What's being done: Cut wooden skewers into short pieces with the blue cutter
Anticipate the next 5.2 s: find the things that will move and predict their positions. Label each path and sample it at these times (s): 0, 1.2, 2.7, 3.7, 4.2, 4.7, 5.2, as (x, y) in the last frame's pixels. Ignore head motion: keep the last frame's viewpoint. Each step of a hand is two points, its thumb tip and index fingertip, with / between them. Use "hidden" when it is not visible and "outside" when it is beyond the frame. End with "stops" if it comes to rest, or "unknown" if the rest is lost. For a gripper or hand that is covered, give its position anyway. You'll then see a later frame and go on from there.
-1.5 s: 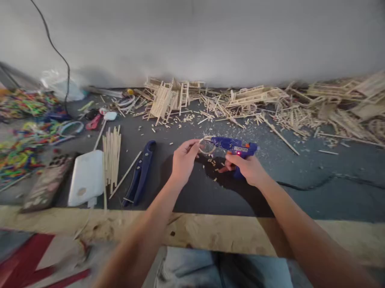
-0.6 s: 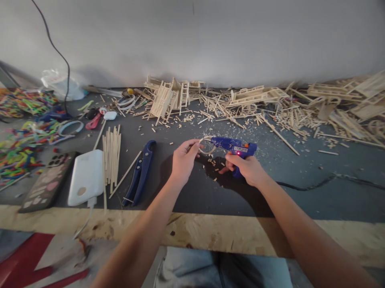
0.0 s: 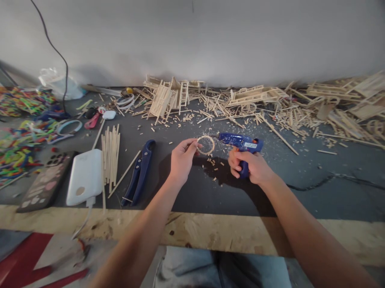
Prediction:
blue hot glue gun: (244, 145) (254, 139) stops
small wooden ring: (205, 145) (212, 150) (216, 157) (216, 157) (214, 158) (216, 155) (212, 153)
left hand: (197, 141)/(199, 141) (204, 146)/(206, 145) (208, 152)/(212, 152) (210, 153)/(213, 150) (210, 153)/(212, 151) (208, 150)/(210, 150) (215, 160)/(211, 140)

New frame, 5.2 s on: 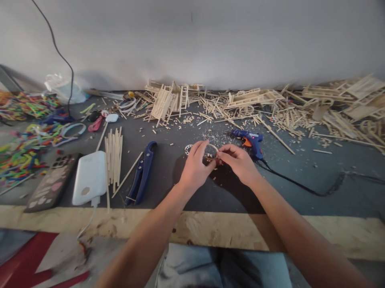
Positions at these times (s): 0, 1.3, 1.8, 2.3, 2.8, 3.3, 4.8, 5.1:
small wooden ring: (211, 154) (179, 126) stops
blue cutter: (142, 172) (142, 172) (142, 172) (144, 171) (184, 171) (251, 176) (294, 199) (295, 201)
white perforated ring: (189, 150) (189, 150) (189, 150) (189, 150) (189, 150) (187, 148) (178, 137) (178, 137)
left hand: (215, 159)/(210, 141) (185, 130)/(176, 116) (167, 121)/(166, 122) (151, 179)/(140, 163) (187, 187)/(170, 168) (202, 158)/(201, 149) (221, 173)/(221, 176) (216, 178)/(218, 171)
right hand: (218, 153)/(218, 153) (223, 150)/(222, 150) (226, 151)/(224, 151) (233, 147)/(234, 149) (213, 180)/(205, 179) (242, 174)/(236, 175) (265, 199)/(264, 200) (269, 199)/(265, 198)

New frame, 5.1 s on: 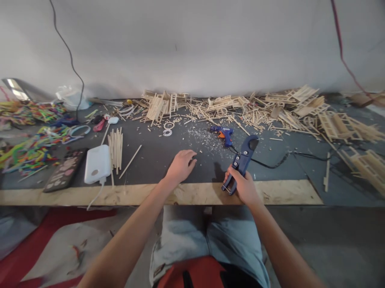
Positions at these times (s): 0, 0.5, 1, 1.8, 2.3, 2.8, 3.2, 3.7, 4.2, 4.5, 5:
blue cutter: (241, 164) (240, 163) (242, 157) (243, 139) (240, 143) (239, 147) (223, 150) (211, 158) (210, 144) (219, 139) (213, 151)
wooden skewer: (131, 162) (131, 162) (131, 162) (131, 162) (131, 162) (136, 160) (180, 159) (191, 156) (190, 143) (190, 143) (194, 152)
left hand: (196, 159)/(198, 156) (200, 157)/(205, 152) (193, 154)/(197, 149) (208, 164)/(208, 167) (199, 169)/(205, 164) (138, 157)/(138, 152) (179, 158)/(184, 158) (193, 157)/(199, 158) (192, 141)/(196, 146) (193, 142)/(197, 145) (196, 150)/(200, 151)
right hand: (229, 168)/(229, 170) (228, 168)/(228, 171) (227, 160)/(228, 164) (222, 142)/(223, 145) (219, 151)/(222, 151) (228, 158)/(230, 155) (218, 162)/(218, 163) (212, 167)/(212, 162) (209, 150)/(217, 157) (214, 142)/(223, 151) (214, 159)/(215, 158)

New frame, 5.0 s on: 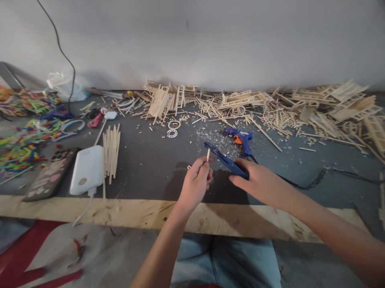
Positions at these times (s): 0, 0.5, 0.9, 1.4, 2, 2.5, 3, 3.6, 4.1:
blue cutter: (227, 162) (221, 178) (219, 187) (224, 179) (223, 190) (222, 192) (220, 197) (218, 187) (222, 193)
wooden skewer: (206, 166) (203, 185) (202, 196) (199, 203) (197, 200) (196, 201) (198, 208) (192, 211) (197, 204)
left hand: (208, 163)/(214, 163) (207, 180)/(210, 185) (206, 189)/(209, 195) (203, 186)/(207, 187) (204, 190)/(208, 198) (206, 193)/(206, 201) (202, 199)/(206, 208) (199, 189)/(202, 196) (203, 191)/(208, 199)
right hand: (231, 175)/(232, 173) (229, 192)/(229, 186) (227, 197)/(234, 202) (230, 192)/(238, 198) (232, 202)/(230, 199) (232, 206)/(225, 196) (233, 207)/(232, 207) (227, 195)/(235, 203) (231, 205)/(231, 206)

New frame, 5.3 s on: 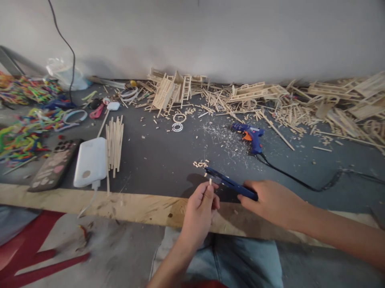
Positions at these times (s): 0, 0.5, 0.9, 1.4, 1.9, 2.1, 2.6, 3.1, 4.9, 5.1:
blue cutter: (232, 184) (234, 196) (233, 195) (233, 196) (231, 194) (230, 189) (248, 175) (251, 173) stops
wooden skewer: (208, 198) (209, 201) (209, 200) (208, 201) (208, 201) (206, 200) (157, 152) (152, 125) (129, 114) (127, 114)
left hand: (214, 183)/(219, 189) (217, 190)/(218, 208) (214, 191)/(216, 210) (216, 191)/(216, 209) (213, 191)/(215, 209) (213, 189)/(216, 204) (178, 159)/(176, 164) (157, 127)/(158, 128) (144, 113)/(132, 121) (142, 113)/(132, 121)
right hand: (241, 195)/(249, 203) (245, 208)/(243, 203) (244, 207)/(241, 203) (244, 208)/(240, 203) (242, 206)/(247, 208) (242, 201)/(250, 206) (249, 188)/(256, 195) (251, 184)/(253, 191) (251, 183)/(257, 192) (251, 183)/(258, 193)

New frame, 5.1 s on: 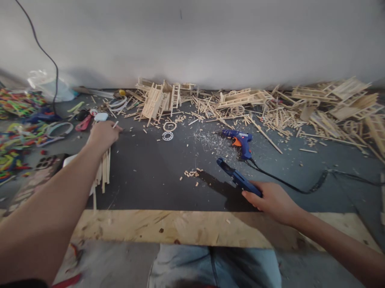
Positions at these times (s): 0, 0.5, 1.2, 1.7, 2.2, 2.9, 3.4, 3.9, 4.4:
blue cutter: (239, 178) (239, 177) (239, 178) (239, 178) (239, 178) (234, 190) (223, 199) stops
wooden skewer: (114, 126) (129, 129) (173, 175) (176, 181) (186, 186) (199, 196) (201, 200) stops
left hand: (130, 125)/(120, 133) (138, 134)/(138, 135) (182, 182)/(181, 180) (187, 186)/(186, 186) (196, 184)/(197, 186) (202, 195)/(208, 202) (203, 201)/(207, 214) (200, 200)/(205, 214) (201, 203)/(204, 218)
right hand: (242, 191)/(250, 200) (243, 190)/(247, 198) (243, 191)/(247, 199) (242, 191)/(250, 200) (242, 191)/(250, 200) (237, 205)/(236, 201) (233, 214)/(227, 202) (230, 214)/(226, 203) (233, 216)/(226, 205)

